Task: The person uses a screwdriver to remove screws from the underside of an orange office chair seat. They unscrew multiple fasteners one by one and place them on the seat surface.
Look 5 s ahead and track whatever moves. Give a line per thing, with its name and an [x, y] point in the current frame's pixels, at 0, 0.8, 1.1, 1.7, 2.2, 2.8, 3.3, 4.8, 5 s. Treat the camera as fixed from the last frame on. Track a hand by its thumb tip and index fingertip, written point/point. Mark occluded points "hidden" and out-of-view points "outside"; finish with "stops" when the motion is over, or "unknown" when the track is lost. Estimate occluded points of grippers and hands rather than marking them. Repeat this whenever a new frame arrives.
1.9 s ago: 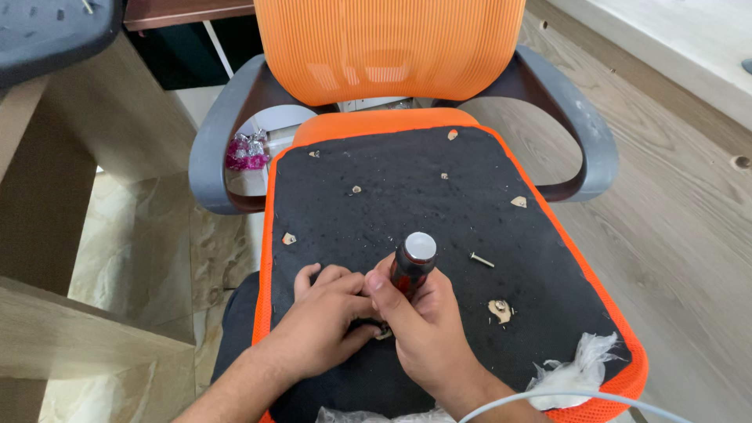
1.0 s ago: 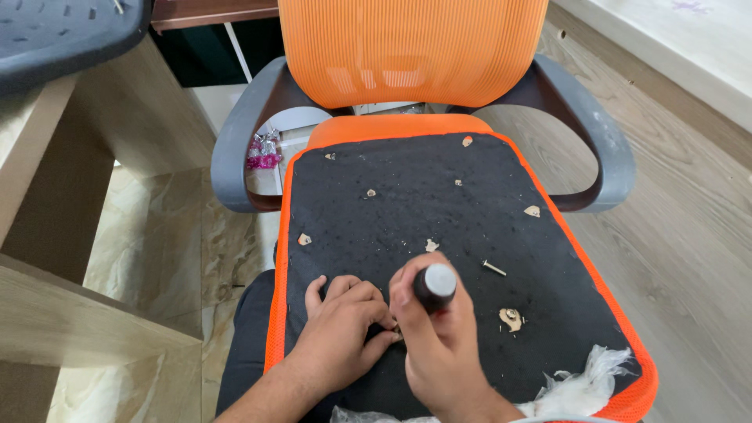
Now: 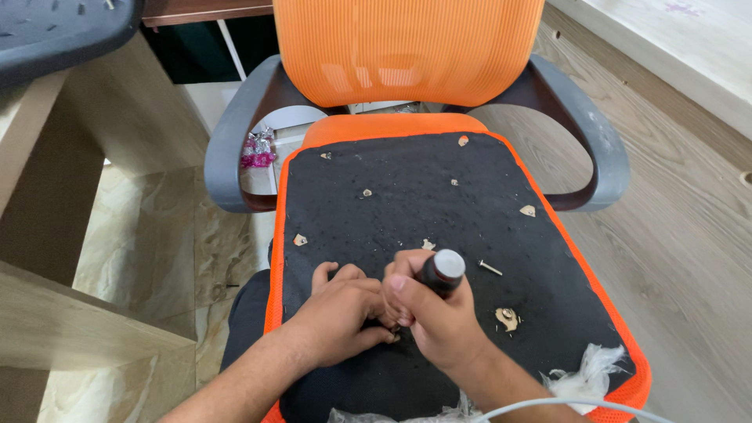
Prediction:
black and red screwdriver: [431, 286] [430, 291] [399, 301] hidden hidden hidden hidden hidden hidden
left hand: [387, 342]/[385, 332] [392, 343]/[387, 327] [394, 342]/[392, 321] [394, 347]/[411, 306] [397, 335]/[401, 313] [399, 335]/[383, 327] [392, 336]/[381, 329] [393, 338]/[383, 332] [395, 336]/[385, 333]
right hand: [395, 282]/[409, 303] [391, 303]/[408, 293] [367, 317]/[406, 283] [400, 337]/[391, 310] [383, 313]/[427, 290] [414, 320]/[423, 302] [394, 324]/[413, 308] [404, 313]/[423, 286] [395, 319]/[406, 289]

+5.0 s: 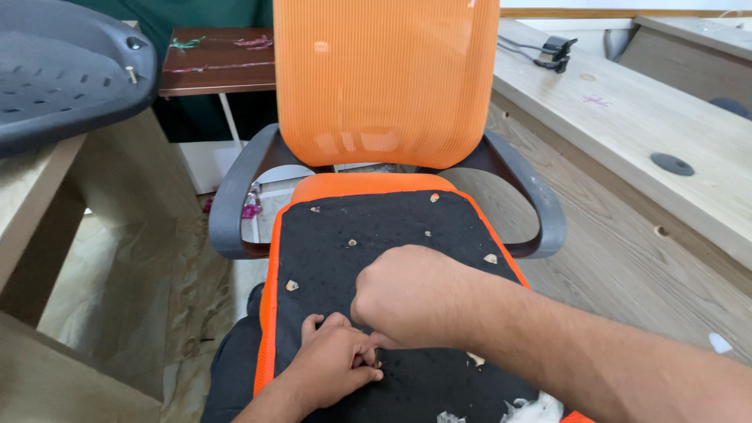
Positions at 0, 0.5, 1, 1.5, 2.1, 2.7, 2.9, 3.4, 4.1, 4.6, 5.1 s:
left hand: [376, 379]/[367, 376] [375, 381]/[366, 376] [377, 377]/[367, 372] [370, 381]/[370, 375] [370, 387]/[368, 380] [371, 382]/[365, 374] [372, 380]/[367, 373] [364, 384]/[361, 376] [396, 369]/[401, 356] [420, 341]/[429, 321] [415, 334]/[410, 339]
right hand: [379, 351]/[388, 325] [399, 345]/[420, 315] [412, 343]/[432, 315] [392, 331]/[412, 315] [404, 350]/[426, 328] [406, 353]/[421, 324] [385, 340]/[392, 320] [393, 346]/[403, 326] [402, 344]/[408, 331] [376, 332]/[395, 322] [387, 277]/[386, 306]

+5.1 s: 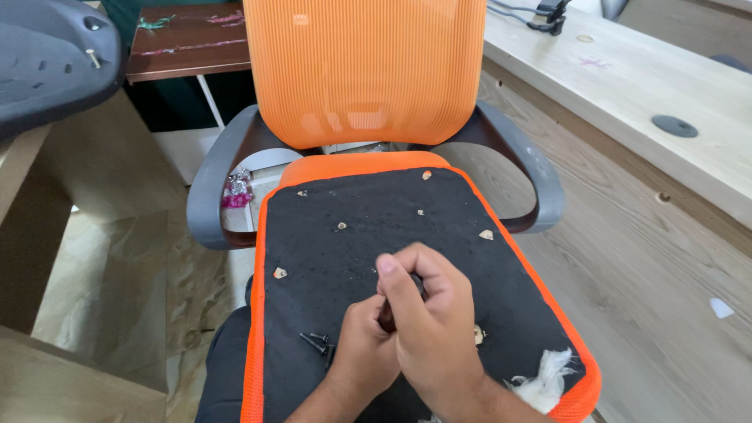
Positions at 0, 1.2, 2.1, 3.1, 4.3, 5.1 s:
black and red screwdriver: [388, 315] [403, 311] [416, 307] [444, 280] [457, 290] [432, 305]
left hand: [420, 318]/[415, 323] [420, 335]/[423, 323] [377, 370]/[378, 361] [364, 353]/[365, 343] [368, 361]/[370, 356] [369, 362]/[364, 354]
right hand: [386, 262]/[387, 293] [397, 262]/[395, 296] [387, 326]/[405, 320] [430, 294]/[435, 268] [446, 294]/[454, 273] [412, 315]/[422, 293]

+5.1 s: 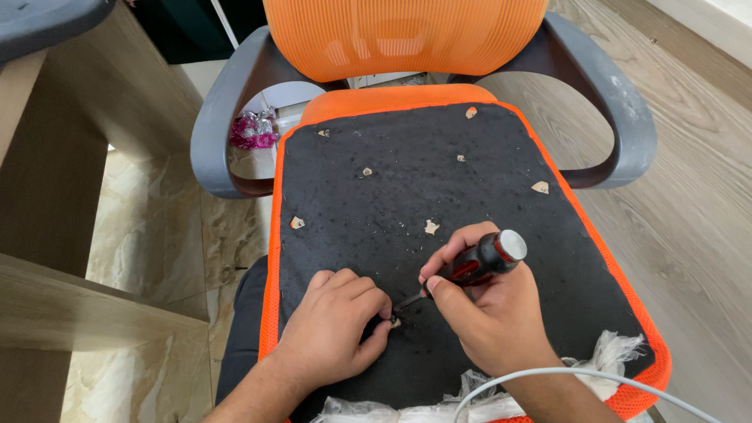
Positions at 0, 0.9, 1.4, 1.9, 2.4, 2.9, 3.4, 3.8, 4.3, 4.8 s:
black and red screwdriver: [462, 271] [471, 274] [458, 272] [488, 231] [413, 156] [423, 179] [419, 170] [419, 185] [409, 193] [405, 150]
left hand: [385, 328]/[380, 319] [389, 331]/[391, 322] [392, 323]/[391, 311] [393, 283]/[385, 233] [356, 256]/[338, 205] [322, 244]/[309, 200] [272, 231]/[265, 188] [290, 280]/[301, 236] [305, 294]/[305, 242] [299, 219]/[298, 176]
right hand: [437, 282]/[450, 256] [445, 284]/[457, 255] [427, 284]/[442, 256] [468, 232]/[484, 208] [402, 147]/[418, 132] [432, 165]/[439, 157] [422, 170]/[435, 153] [423, 174]/[432, 168] [408, 191]/[417, 175] [404, 147]/[419, 134]

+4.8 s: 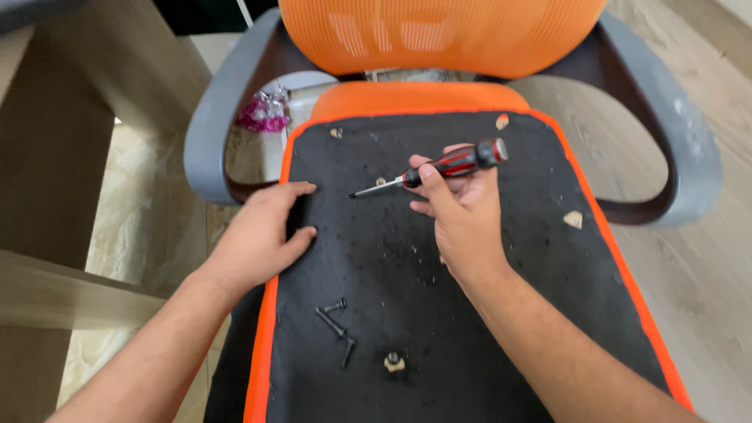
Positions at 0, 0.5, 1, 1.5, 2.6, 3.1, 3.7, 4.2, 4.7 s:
black and red screwdriver: [432, 170] [366, 116] [378, 109] [390, 95] [369, 69] [365, 63] [363, 60] [358, 67] [351, 71]
left hand: [309, 235]/[311, 187] [319, 216]/[275, 158] [321, 217]/[309, 174] [334, 197]/[326, 158] [340, 135]/[334, 130] stops
right hand: [432, 169]/[450, 153] [356, 122]/[372, 103] [362, 118]/[374, 95] [382, 94]/[405, 71] [360, 75]/[392, 15] [353, 56]/[381, 15] [351, 59]/[382, 3] [342, 44]/[374, 32] [353, 75]/[352, 36]

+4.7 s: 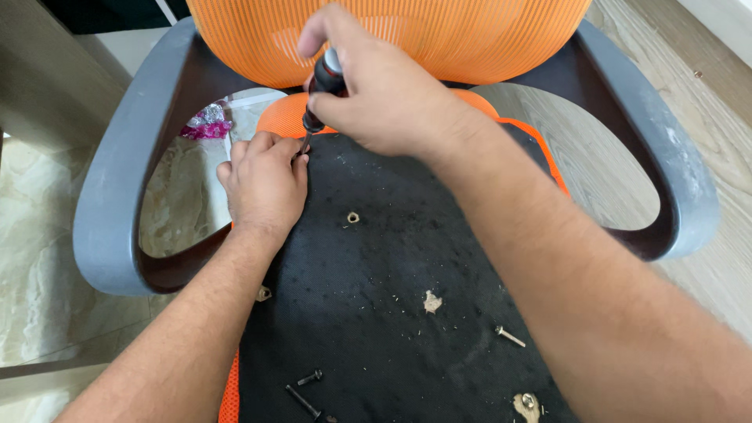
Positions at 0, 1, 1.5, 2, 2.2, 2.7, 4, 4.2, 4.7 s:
black and red screwdriver: [320, 99] [326, 105] [335, 102] [341, 104] [350, 106] [345, 104] [335, 112] [320, 99] [324, 101]
right hand: [322, 105]/[319, 58] [322, 81]/[335, 45] [325, 91]/[343, 50] [343, 104]/[355, 43] [362, 102]/[360, 50] [350, 87]/[352, 25] [327, 91]/[366, 77] [329, 99]/[329, 34] [332, 98]/[342, 28]

